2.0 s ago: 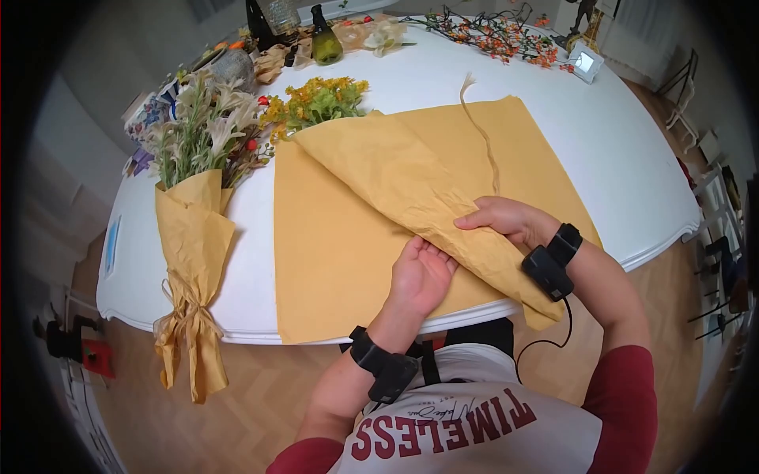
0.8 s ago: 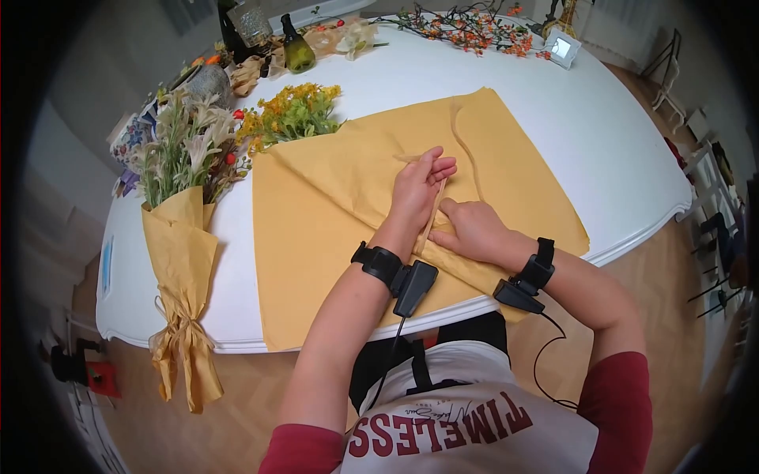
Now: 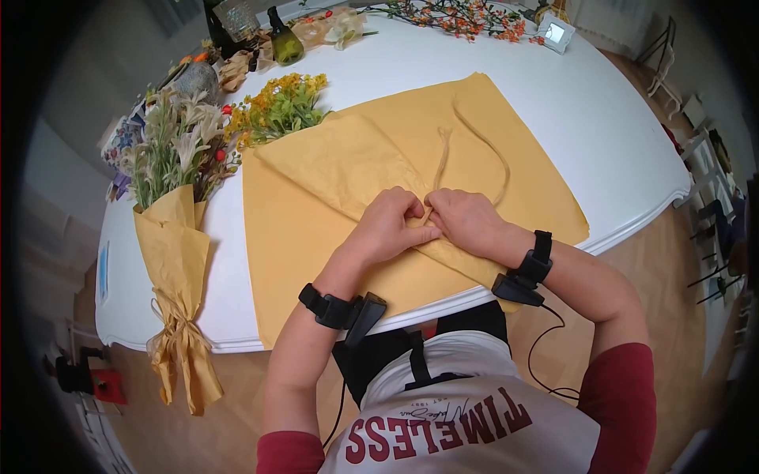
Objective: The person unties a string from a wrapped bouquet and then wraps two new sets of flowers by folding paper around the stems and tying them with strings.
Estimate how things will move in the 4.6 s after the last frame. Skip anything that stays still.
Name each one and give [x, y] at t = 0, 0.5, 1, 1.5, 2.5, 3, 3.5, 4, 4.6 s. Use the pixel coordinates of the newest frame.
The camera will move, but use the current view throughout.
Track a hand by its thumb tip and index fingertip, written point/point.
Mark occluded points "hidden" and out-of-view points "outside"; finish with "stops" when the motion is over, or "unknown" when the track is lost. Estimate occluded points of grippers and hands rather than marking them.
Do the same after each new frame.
tan raffia string: [427, 211] [413, 200] [444, 198] [453, 212] [445, 202] [443, 203] [408, 220] [449, 198] [420, 234]
left hand: [430, 219]/[413, 213] [413, 196]/[413, 206] [438, 193]/[439, 203] [457, 175]/[456, 184] [443, 169]/[446, 178] [422, 163]/[425, 171] [393, 159]/[401, 166] [443, 155]/[442, 168] [410, 279]/[397, 272]
right hand: [434, 218]/[437, 208] [432, 223]/[417, 188] [456, 249]/[441, 214] [466, 238]/[463, 231] [445, 191]/[455, 192] [447, 180]/[450, 180] [418, 221]/[422, 216] [416, 230]/[413, 220] [419, 224]/[412, 233]

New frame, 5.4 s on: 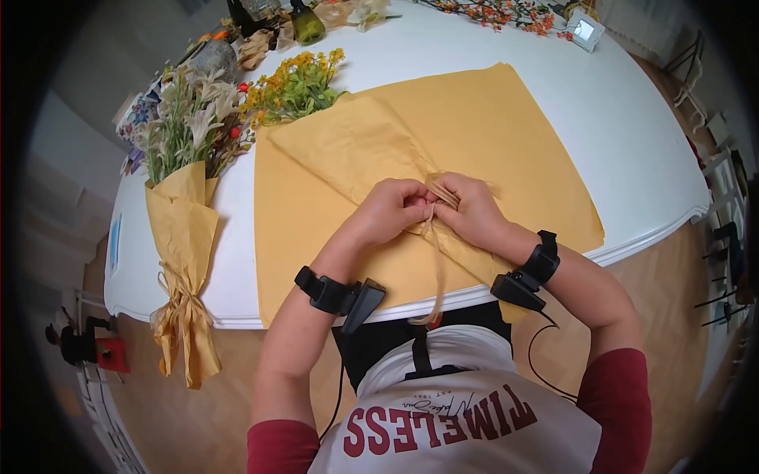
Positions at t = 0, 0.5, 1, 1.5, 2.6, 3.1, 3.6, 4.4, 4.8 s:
paper-wrapped bouquet of yellow flowers: [374, 162] [374, 162] [374, 159] [371, 163] [343, 167] stops
tan raffia string: [431, 217] [425, 218] [429, 211] [425, 225] [410, 212] [408, 225] [408, 236] [414, 222] [413, 221]
left hand: [429, 211]/[430, 206] [415, 203]/[412, 207] [392, 213]/[393, 220] [394, 197]/[393, 209] [398, 198]/[403, 215] [415, 177]/[404, 182] [411, 296]/[395, 298] [412, 214]/[417, 206] [399, 208]/[396, 208]
right hand: [431, 210]/[433, 204] [438, 204]/[446, 198] [473, 174]/[479, 193] [447, 168]/[461, 189] [410, 209]/[408, 215] [401, 222]/[408, 229] [409, 225]/[403, 229] [420, 214]/[427, 209] [422, 218]/[437, 213]

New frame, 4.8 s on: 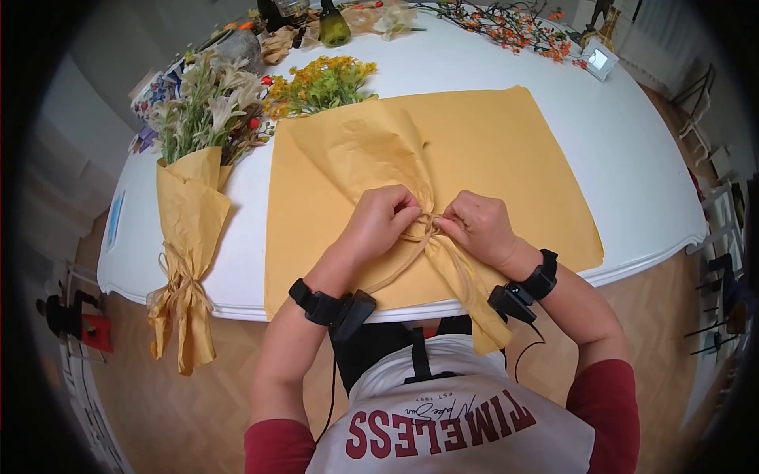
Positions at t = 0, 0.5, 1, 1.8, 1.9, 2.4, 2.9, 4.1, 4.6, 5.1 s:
paper-wrapped bouquet of yellow flowers: [379, 166] [383, 168] [396, 169] [378, 166] [377, 166] [377, 168] [371, 167] [356, 141] [179, 134] [180, 183]
tan raffia string: [429, 225] [422, 227] [445, 235] [421, 240] [421, 242] [422, 246] [425, 249] [391, 220] [187, 222] [175, 263]
left hand: [417, 211]/[413, 211] [375, 215]/[369, 216] [371, 217]/[377, 226] [383, 191]/[397, 189] [386, 193]/[395, 187] [386, 196]/[398, 191] [391, 198]/[397, 189] [376, 183]/[371, 161] [182, 177]/[186, 161] [167, 217]/[170, 209]
right hand: [438, 223]/[452, 220] [446, 239]/[464, 241] [450, 194]/[455, 168] [414, 151]/[417, 149] [424, 140]/[417, 144] [399, 158]/[388, 160] [407, 148]/[404, 161] [428, 112]/[403, 127] [412, 121]/[400, 138] [398, 134]/[394, 143]

